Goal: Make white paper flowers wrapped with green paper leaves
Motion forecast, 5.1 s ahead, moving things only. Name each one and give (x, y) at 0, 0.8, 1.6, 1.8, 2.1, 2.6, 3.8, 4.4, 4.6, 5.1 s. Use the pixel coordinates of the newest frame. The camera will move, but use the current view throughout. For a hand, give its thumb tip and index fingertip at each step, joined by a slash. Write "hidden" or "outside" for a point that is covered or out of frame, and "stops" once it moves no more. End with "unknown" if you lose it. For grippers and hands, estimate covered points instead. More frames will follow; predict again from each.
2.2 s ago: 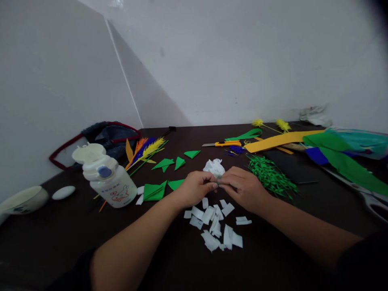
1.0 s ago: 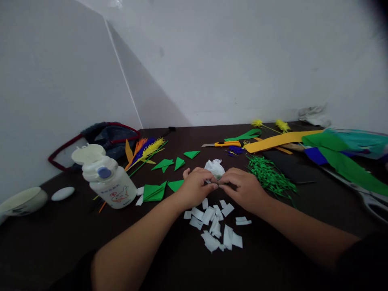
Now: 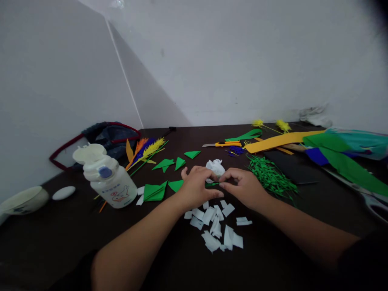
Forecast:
twisted green paper bud: (215, 184) (218, 182) (219, 182) (217, 184) (219, 181) (218, 183) (221, 186) (221, 192) (224, 190) (227, 185)
left hand: (220, 191)/(217, 184) (218, 188)/(215, 187) (219, 187)/(215, 185) (224, 188)/(220, 184) (220, 184)/(220, 191) (220, 188)/(214, 188) (231, 189)/(224, 196) (232, 188)/(227, 195) (232, 188)/(229, 195) (232, 188)/(231, 196)
right hand: (223, 184)/(220, 184) (221, 183)/(220, 181) (222, 180)/(222, 184) (223, 179)/(222, 182) (222, 181)/(220, 183) (221, 179)/(222, 184) (221, 177)/(230, 184) (222, 178)/(230, 185) (223, 175)/(231, 181) (224, 172)/(232, 181)

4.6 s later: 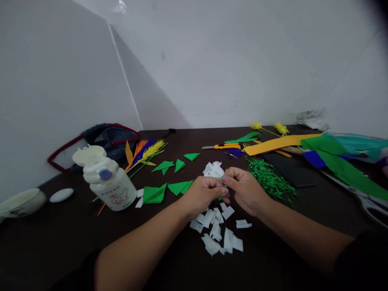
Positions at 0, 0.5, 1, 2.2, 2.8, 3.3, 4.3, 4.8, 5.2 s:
twisted green paper bud: (224, 192) (226, 187) (229, 186) (226, 185) (230, 185) (228, 182) (230, 182) (225, 182) (223, 182)
left hand: (232, 190)/(229, 198) (232, 190)/(231, 199) (230, 194)/(231, 204) (227, 188)/(223, 194) (223, 193)/(222, 194) (228, 188)/(225, 190) (226, 200)/(220, 198) (226, 188)/(223, 192) (223, 187)/(219, 191)
right hand: (223, 177)/(231, 183) (223, 175)/(232, 183) (226, 171)/(242, 182) (225, 173)/(235, 183) (229, 170)/(242, 182) (230, 168)/(230, 178) (229, 169)/(241, 181) (225, 174)/(224, 179) (224, 176)/(225, 180)

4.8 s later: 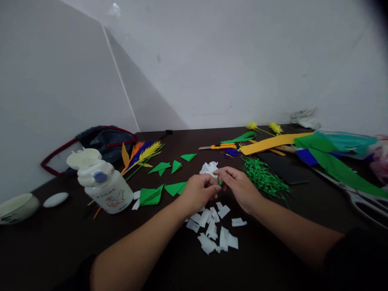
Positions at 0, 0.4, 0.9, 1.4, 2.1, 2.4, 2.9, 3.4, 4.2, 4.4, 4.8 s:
small white paper piece: (219, 205) (219, 205) (219, 205) (219, 205) (219, 205) (219, 205) (219, 205) (219, 205) (215, 182) (213, 182) (209, 180)
left hand: (221, 187)/(218, 192) (218, 186)/(215, 191) (216, 187)/(213, 191) (215, 186)/(213, 187) (205, 174)/(206, 177) (202, 171)/(203, 174) (202, 178)/(203, 182) (207, 185)/(208, 187) (216, 181)/(214, 185) (216, 181)/(215, 188) (215, 181)/(212, 186)
right hand: (220, 174)/(219, 179) (219, 176)/(220, 179) (218, 178)/(221, 184) (220, 174)/(224, 182) (239, 169)/(235, 167) (214, 178)/(214, 179) (217, 184)/(215, 181) (222, 201)/(218, 203) (218, 181)/(214, 181) (216, 184)/(216, 184) (214, 183)/(209, 178)

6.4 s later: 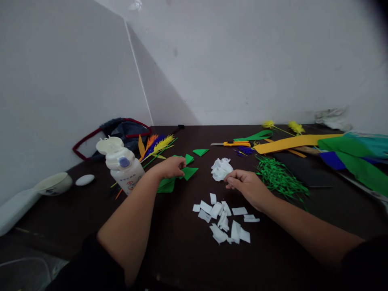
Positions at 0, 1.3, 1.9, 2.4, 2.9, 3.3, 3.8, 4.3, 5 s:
green paper triangle: (189, 172) (181, 168) (181, 163) (187, 154) (219, 174) (222, 175) (223, 176) (223, 177) (221, 181)
left hand: (182, 175)/(184, 171) (183, 161)/(175, 162) (182, 160)/(181, 159) (188, 151)/(186, 153) (221, 173)/(216, 174) (220, 172)/(219, 171) (221, 173)/(219, 174) (223, 180)/(219, 178) (220, 181)/(217, 180)
right hand: (227, 179)/(226, 182) (227, 178)/(236, 190) (226, 182)/(230, 190) (227, 179)/(223, 181) (228, 177)/(224, 166) (229, 176)/(228, 176) (230, 178)/(228, 178) (231, 179)/(227, 180) (230, 180)/(226, 181)

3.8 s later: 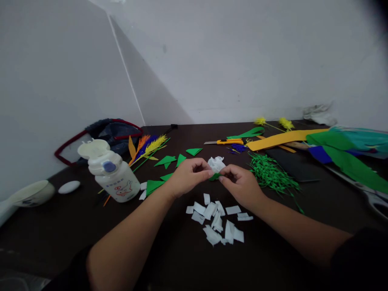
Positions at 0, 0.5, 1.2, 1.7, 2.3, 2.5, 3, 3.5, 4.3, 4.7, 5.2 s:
green paper triangle: (215, 176) (216, 177) (214, 181) (214, 179) (213, 174) (212, 176) (217, 168) (217, 166) (218, 164) (218, 172) (217, 175)
green paper triangle: hidden hidden hidden hidden hidden hidden hidden hidden hidden (207, 166) (169, 160)
left hand: (213, 173)/(211, 174) (215, 181)/(211, 179) (213, 182)/(210, 181) (216, 185)/(210, 179) (211, 178)/(210, 177) (211, 179)/(213, 178) (217, 175)/(217, 177) (216, 172)/(216, 172) (216, 173)/(219, 174) (203, 168)/(204, 170) (168, 163)/(167, 162)
right hand: (223, 178)/(221, 178) (224, 179)/(220, 180) (223, 180)/(219, 182) (223, 181)/(219, 182) (222, 184)/(214, 179) (221, 182)/(217, 182) (222, 178)/(220, 174) (222, 176)/(219, 170) (221, 176)/(217, 168) (225, 169)/(223, 171) (226, 168)/(229, 170)

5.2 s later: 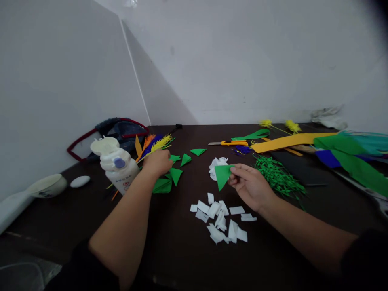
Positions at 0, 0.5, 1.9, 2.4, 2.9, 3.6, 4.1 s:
green paper triangle: (222, 175) (221, 183) (225, 161) (223, 157) (225, 157) (224, 165) (221, 172)
green paper triangle: (174, 158) (176, 175) stops
left hand: (173, 162)/(172, 161) (219, 176)/(217, 179) (223, 165)/(218, 168) (223, 164)/(214, 167) (225, 166)/(220, 167) (226, 174)/(220, 172) (222, 172)/(221, 177)
right hand: (231, 168)/(233, 170) (230, 171)/(226, 168) (230, 171)/(226, 171) (236, 171)/(231, 169) (231, 172)/(225, 169) (226, 177)/(227, 175) (228, 175)/(227, 176)

